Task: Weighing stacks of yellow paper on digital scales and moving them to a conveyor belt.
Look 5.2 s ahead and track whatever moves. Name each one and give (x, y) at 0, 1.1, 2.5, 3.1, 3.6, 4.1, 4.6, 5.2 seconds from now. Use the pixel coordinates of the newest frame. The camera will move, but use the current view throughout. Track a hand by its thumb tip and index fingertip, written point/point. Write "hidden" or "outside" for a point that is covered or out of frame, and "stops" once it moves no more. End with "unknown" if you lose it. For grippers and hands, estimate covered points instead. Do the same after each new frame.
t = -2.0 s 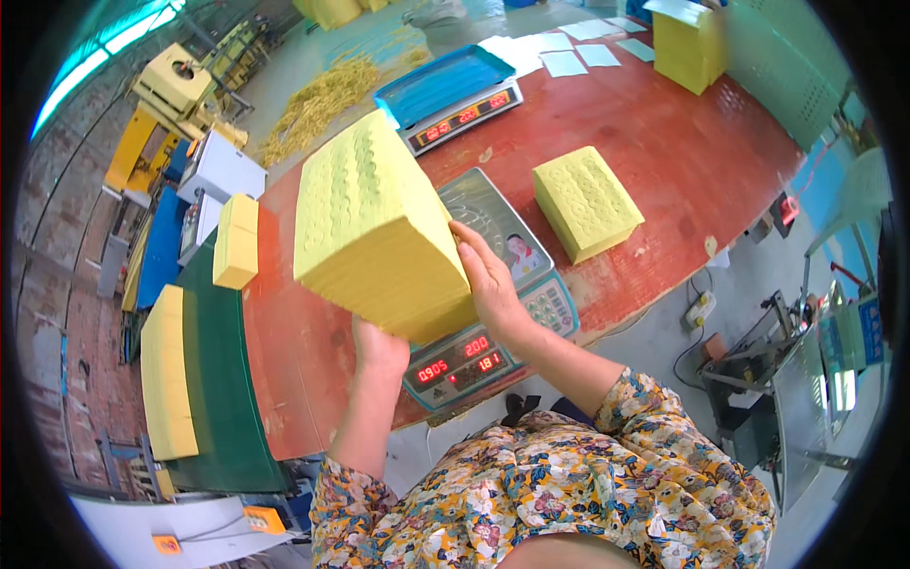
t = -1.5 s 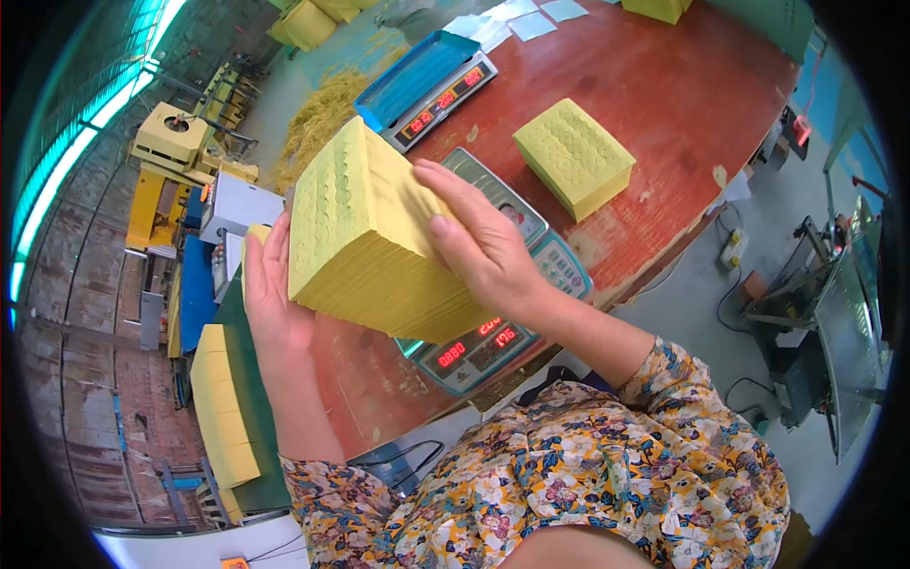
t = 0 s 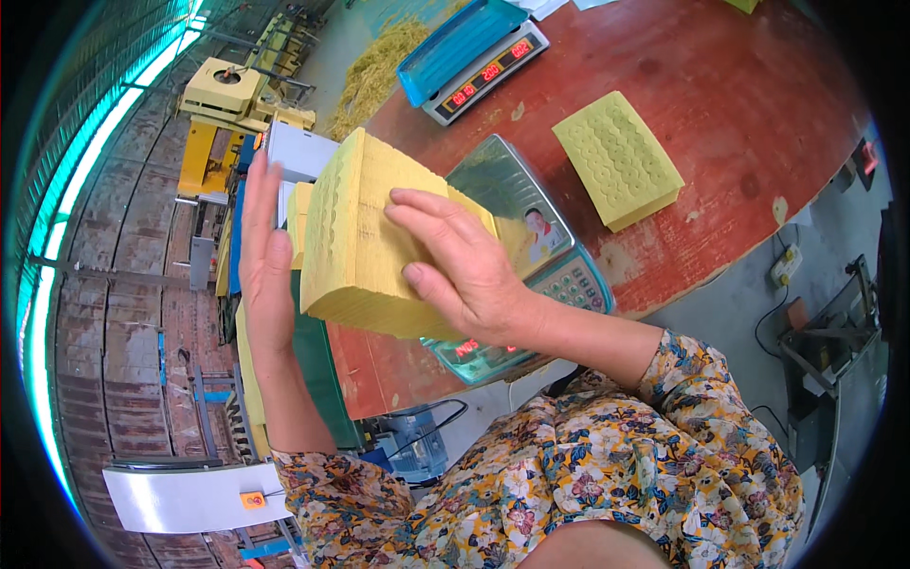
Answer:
tall yellow paper stack: (381, 239) (357, 275) (465, 191) (432, 217) (427, 224) (396, 244) (401, 269) (429, 249)
left hand: (271, 219)/(262, 162) (315, 285)/(316, 254) unknown
right hand: (411, 276)/(397, 217) (287, 279)/(259, 239) (375, 146)/(414, 106) (376, 148)/(404, 111) (391, 140)/(411, 110) (546, 269)/(526, 260) (553, 344)/(541, 344) (521, 280)/(500, 285)

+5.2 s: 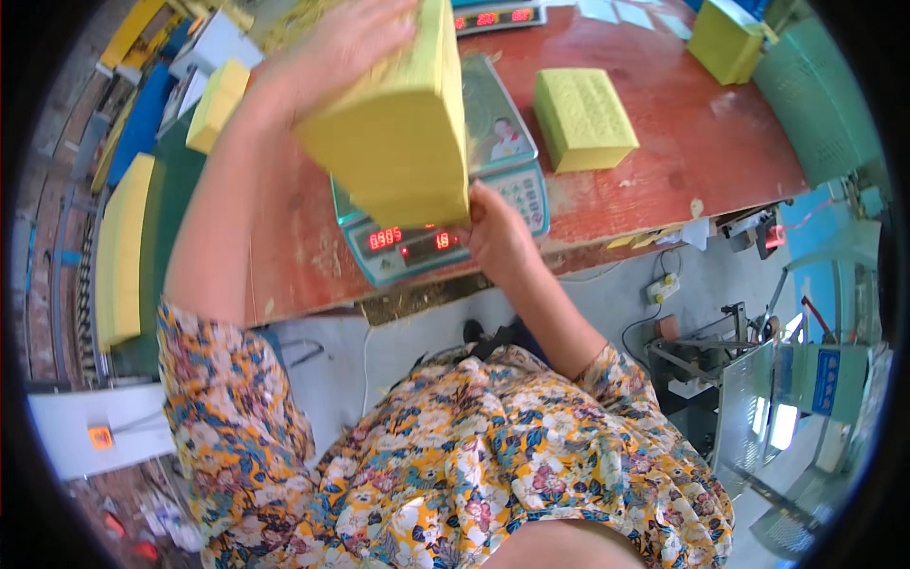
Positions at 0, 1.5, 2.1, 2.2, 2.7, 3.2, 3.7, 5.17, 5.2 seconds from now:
tall yellow paper stack: (395, 121) (754, 88) (716, 44) (712, 43) (703, 43) stops
left hand: (399, 34)/(405, 3) (753, 85)/(749, 54) (721, 60)/(730, 31) (719, 60)/(728, 33) (701, 114)/(704, 67) (294, 329)/(278, 310) (200, 384)/(188, 382) (214, 396)/(204, 391) (215, 397)/(205, 391)
right hand: (478, 185)/(450, 186) (734, 156)/(734, 158) (700, 96)/(705, 101) (696, 92)/(701, 97) (705, 134)/(701, 138) (394, 237)/(389, 250) (250, 293)/(253, 303) (204, 389)/(188, 388) (204, 389)/(188, 388)

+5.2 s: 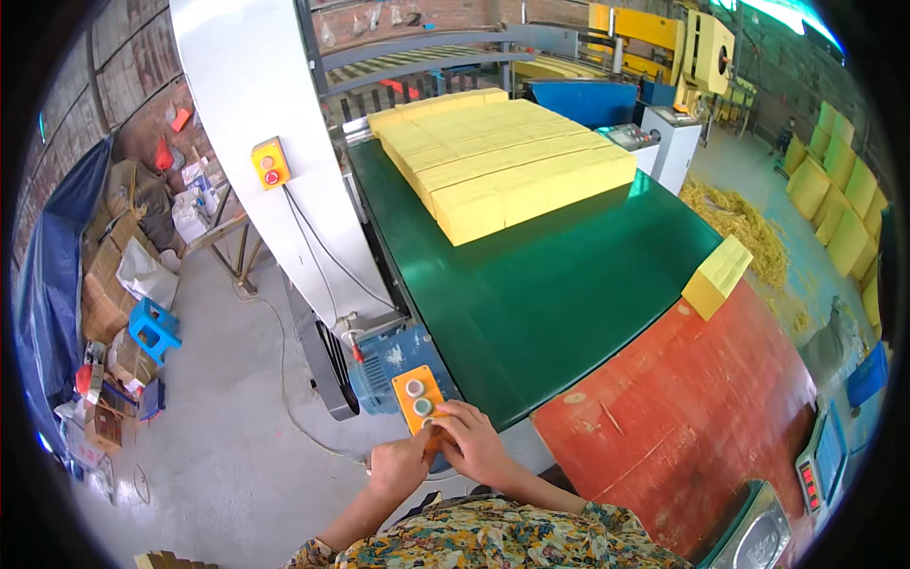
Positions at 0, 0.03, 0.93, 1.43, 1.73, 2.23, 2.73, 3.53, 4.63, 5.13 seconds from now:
short yellow paper stack: (710, 289) (710, 289) (710, 289) (710, 289) (710, 289) (710, 289) (710, 289) (710, 289) (735, 318) (715, 398)
short yellow paper stack: (731, 257) (731, 257) (731, 257) (731, 257) (731, 257) (731, 257) (731, 257) (731, 257) (750, 282) (748, 346)
left hand: (432, 448)/(430, 428) (432, 449)/(430, 428) (422, 447)/(420, 425) (426, 447)/(423, 426) (426, 446)/(424, 424) (423, 444)/(420, 424) (413, 442)/(412, 421) (399, 441)/(401, 419) (755, 311)/(753, 295) (736, 395)/(743, 367)
right hand: (444, 441)/(435, 420) (443, 441)/(435, 420) (426, 436)/(428, 419) (428, 433)/(431, 415) (429, 434)/(431, 413) (426, 438)/(428, 417) (419, 437)/(419, 415) (443, 445)/(447, 421) (753, 265)/(759, 263) (756, 320)/(762, 318)

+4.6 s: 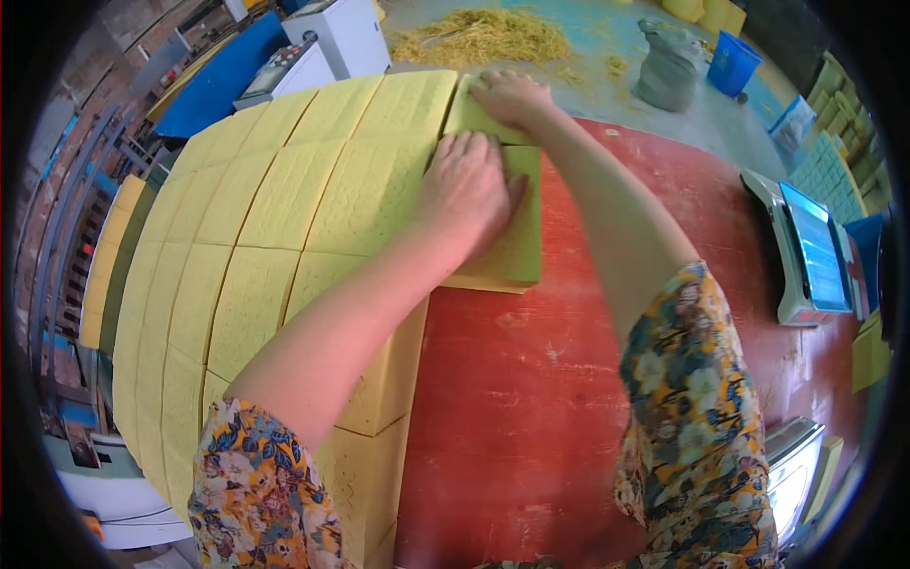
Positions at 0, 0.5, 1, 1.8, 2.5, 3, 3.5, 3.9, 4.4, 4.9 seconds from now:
short yellow paper stack: (491, 220) (536, 401) outside outside (771, 458) (767, 465) (777, 492) (801, 468) stops
short yellow paper stack: (491, 114) (559, 226) (596, 473) outside outside outside outside outside outside outside
left hand: (521, 179)/(494, 151) (582, 405)/(562, 345) outside outside (791, 487)/(796, 456) outside/(759, 561) (685, 556)/(684, 568) outside/(615, 568) outside outside
right hand: (471, 88)/(485, 74) (540, 181)/(553, 157) (575, 457)/(600, 402) outside unknown

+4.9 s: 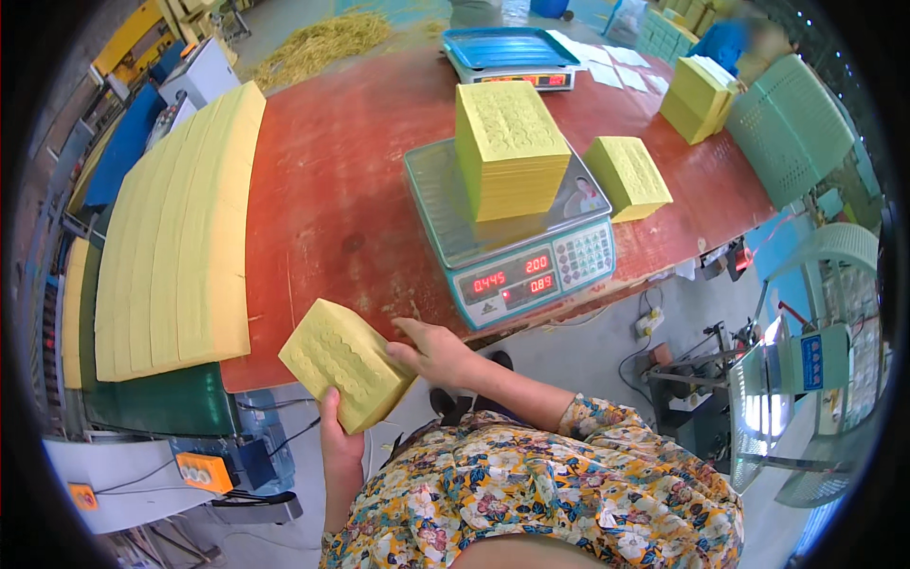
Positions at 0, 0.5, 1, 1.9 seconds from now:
short yellow paper stack: (348, 366) (444, 135) (490, 82) (484, 86)
left hand: (328, 392)/(334, 373) (386, 161)/(406, 145) (478, 46)/(477, 75) (450, 53)/(458, 75)
right hand: (390, 357)/(398, 327) (530, 130)/(507, 129) (538, 84)/(522, 96) (534, 101)/(525, 114)

